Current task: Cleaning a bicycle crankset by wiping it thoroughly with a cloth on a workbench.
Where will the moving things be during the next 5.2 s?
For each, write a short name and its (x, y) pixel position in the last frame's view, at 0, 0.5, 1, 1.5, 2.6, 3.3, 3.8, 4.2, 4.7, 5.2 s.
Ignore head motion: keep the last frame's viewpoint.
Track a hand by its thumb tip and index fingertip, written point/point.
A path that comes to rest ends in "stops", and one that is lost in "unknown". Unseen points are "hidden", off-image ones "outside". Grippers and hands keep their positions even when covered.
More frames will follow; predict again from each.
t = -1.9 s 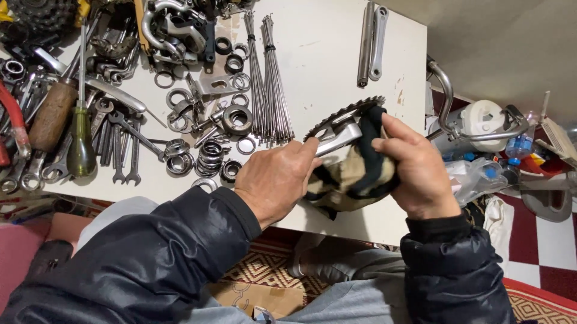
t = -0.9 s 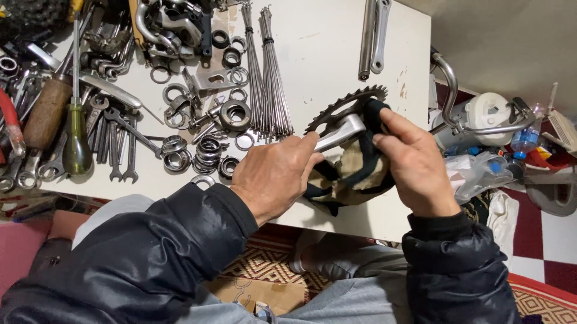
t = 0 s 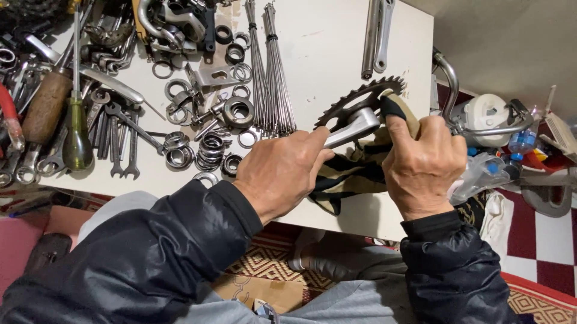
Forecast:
silver crank arm with toothed chainring: (359, 118) (355, 110) (350, 120) (341, 131) (332, 136) (326, 123) (329, 130) stops
tan and black striped cloth: (362, 164) (368, 157) (376, 159) (342, 171) (330, 180) (332, 174) (336, 175) (333, 180) stops
left hand: (328, 149)/(323, 139) (324, 143)/(318, 136) (318, 149)/(312, 148) (309, 153)/(307, 157) stops
right hand: (408, 128)/(394, 120) (396, 133)/(390, 90) (408, 129)/(410, 95) (374, 140)/(355, 136) (366, 144)/(349, 132) (341, 145)/(334, 125) (374, 132)/(353, 124) (356, 152)/(340, 126) (360, 136)/(347, 132) (367, 139)/(348, 125)

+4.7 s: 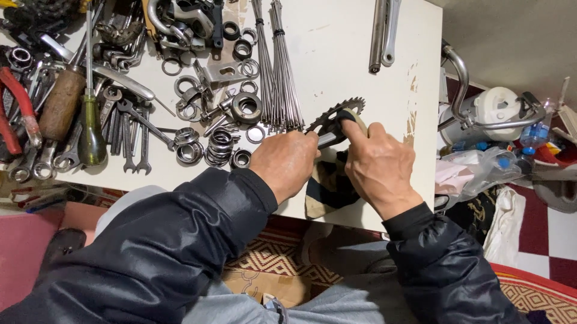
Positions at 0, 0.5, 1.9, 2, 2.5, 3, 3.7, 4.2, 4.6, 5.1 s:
tan and black striped cloth: (332, 175) (332, 175) (329, 176) (333, 177) (330, 175) (330, 177) (342, 179) (345, 165) (340, 176) (338, 171)
right hand: (362, 131)/(349, 128) (368, 134)/(349, 120) (367, 151)/(356, 125) (374, 153)/(364, 123) (357, 143)/(356, 116) (358, 149)/(352, 120) (362, 153)/(354, 120) (360, 133)/(353, 112) (360, 151)/(348, 119) (354, 143)/(353, 115)

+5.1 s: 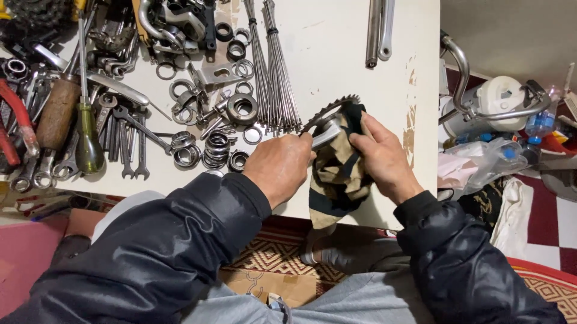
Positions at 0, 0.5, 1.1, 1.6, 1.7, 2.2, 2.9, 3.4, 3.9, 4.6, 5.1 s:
tan and black striped cloth: (339, 169) (342, 174) (341, 178) (330, 187) (333, 184) (332, 183) (318, 175) (319, 175) (317, 175) (314, 175) (312, 176)
right hand: (354, 140)/(352, 112) (370, 144)/(355, 125) (349, 150)/(339, 124) (363, 144)/(345, 134) (361, 138)/(352, 130) (366, 139)/(351, 130) (344, 143)/(336, 128) (342, 142)/(339, 123) (341, 149)/(338, 127) (340, 145)/(337, 125) (340, 143)/(333, 130)

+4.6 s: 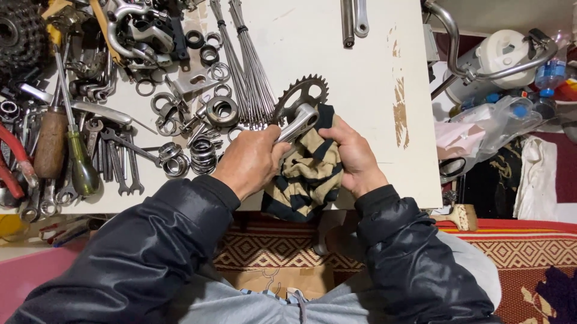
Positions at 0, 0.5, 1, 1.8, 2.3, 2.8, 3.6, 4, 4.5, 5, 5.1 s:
silver crank arm with toothed chainring: (302, 111) (303, 111) (302, 111) (307, 112) (314, 106) stops
tan and black striped cloth: (305, 168) (306, 168) (303, 178) (306, 180) (314, 180) (308, 183) (310, 184) (313, 185) (315, 182) (307, 180) (307, 178)
left hand: (288, 145)/(278, 147) (287, 146)/(278, 145) (287, 144)/(277, 144) (289, 143)/(278, 146) (301, 139)/(295, 143) (296, 143)/(290, 146) (298, 142)/(292, 146) (300, 143)/(290, 147) stops
right hand: (326, 134)/(322, 114) (328, 132)/(322, 119) (327, 143)/(315, 115) (331, 145)/(320, 124) (346, 160)/(333, 141) (337, 149)/(321, 139) (334, 152)/(324, 144) (321, 160)/(312, 138) (322, 158)/(318, 133) (329, 143)/(318, 137) (325, 145)/(316, 134)

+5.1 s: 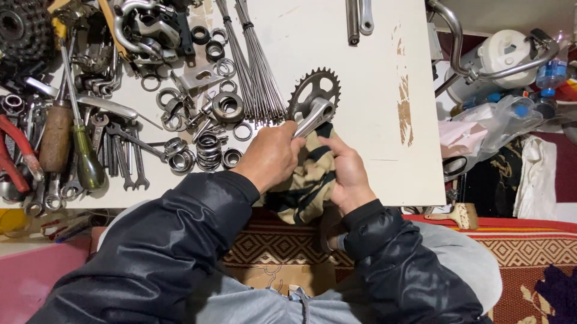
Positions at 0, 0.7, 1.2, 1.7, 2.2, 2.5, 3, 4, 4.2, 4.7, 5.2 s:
silver crank arm with toothed chainring: (316, 107) (317, 109) (319, 108) (318, 108) (318, 110) (318, 109) (328, 97) (345, 118) (334, 128) (312, 111) (305, 97)
tan and black striped cloth: (307, 176) (313, 185) (315, 184) (312, 185) (313, 185) (320, 181) (359, 173) (361, 175) (357, 177) (359, 171) (331, 181)
left hand: (303, 140)/(294, 142) (303, 140)/(293, 143) (305, 141)/(295, 143) (304, 140)/(294, 143) (305, 142)/(295, 145) (305, 140)/(295, 144) (319, 125)/(316, 141) (322, 87)/(298, 83) (329, 98)/(321, 95) (304, 84)/(299, 103) (296, 74)/(296, 89)
right hand: (325, 143)/(316, 133) (333, 155)/(325, 136) (335, 150)/(328, 141) (325, 156)/(318, 132) (325, 159)/(317, 133) (323, 155)/(323, 134) (387, 117)/(393, 117) (381, 110)/(378, 106) (367, 117)/(364, 116) (374, 109)/(379, 105) (313, 151)/(348, 127)

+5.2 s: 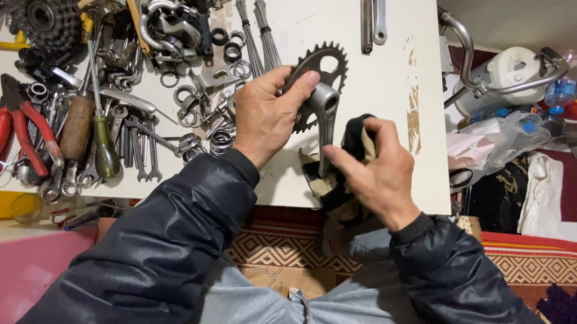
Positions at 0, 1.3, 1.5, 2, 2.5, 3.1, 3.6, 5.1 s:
silver crank arm with toothed chainring: (321, 96) (315, 87) (316, 80) (322, 96) (333, 101) (323, 95) (321, 97) (322, 114)
tan and black striped cloth: (341, 180) (351, 173) (346, 176) (327, 176) (323, 196) (330, 178) (331, 172) (342, 174)
left hand: (314, 73)/(312, 88) (313, 86)/(322, 85) (297, 63)/(319, 79) (302, 63)/(317, 101) (312, 84)/(341, 93) (306, 76)/(330, 96) (305, 73)/(329, 102) (310, 98)/(324, 121)
right hand: (325, 150)/(360, 128) (352, 143)/(357, 119) (358, 142)/(356, 118) (338, 145)/(318, 134) (333, 165)/(320, 135) (332, 162)/(314, 126) (342, 157)/(323, 129) (344, 142)/(328, 137)

